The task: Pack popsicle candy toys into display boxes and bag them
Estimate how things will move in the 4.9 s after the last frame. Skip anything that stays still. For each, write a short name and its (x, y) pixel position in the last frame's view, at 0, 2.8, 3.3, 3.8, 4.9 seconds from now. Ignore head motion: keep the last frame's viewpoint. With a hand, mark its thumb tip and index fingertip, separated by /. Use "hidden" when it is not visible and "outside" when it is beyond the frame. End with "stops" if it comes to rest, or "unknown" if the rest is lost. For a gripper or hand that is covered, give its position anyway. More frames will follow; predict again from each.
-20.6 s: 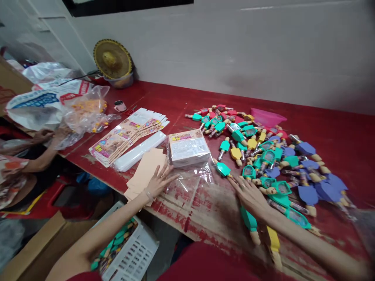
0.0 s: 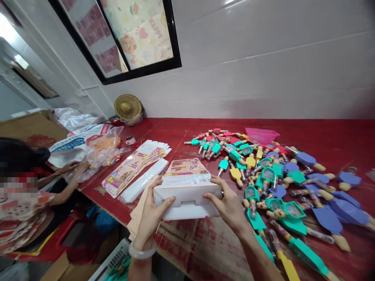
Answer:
folding display box with white interior: (187, 191) hidden hidden (189, 147) (185, 152)

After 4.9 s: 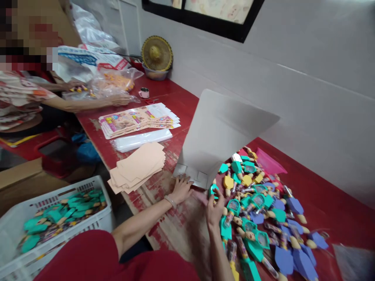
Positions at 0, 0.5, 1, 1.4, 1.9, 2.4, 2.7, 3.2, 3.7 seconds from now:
folding display box with white interior: (214, 140) (222, 146) stops
tan cardboard insert: hidden (139, 162) (165, 175) (197, 191) (203, 213) (205, 211) (198, 201) (199, 181) (194, 177)
left hand: (192, 188)/(192, 182) (148, 172)/(149, 170) unknown
right hand: (211, 197)/(212, 191) (188, 202)/(185, 198) (184, 197)/(184, 187) (216, 201)/(213, 195) (211, 201)/(199, 197) (232, 205)/(236, 198) (235, 205)/(226, 201) (222, 182)/(217, 182) (213, 174)/(212, 176)

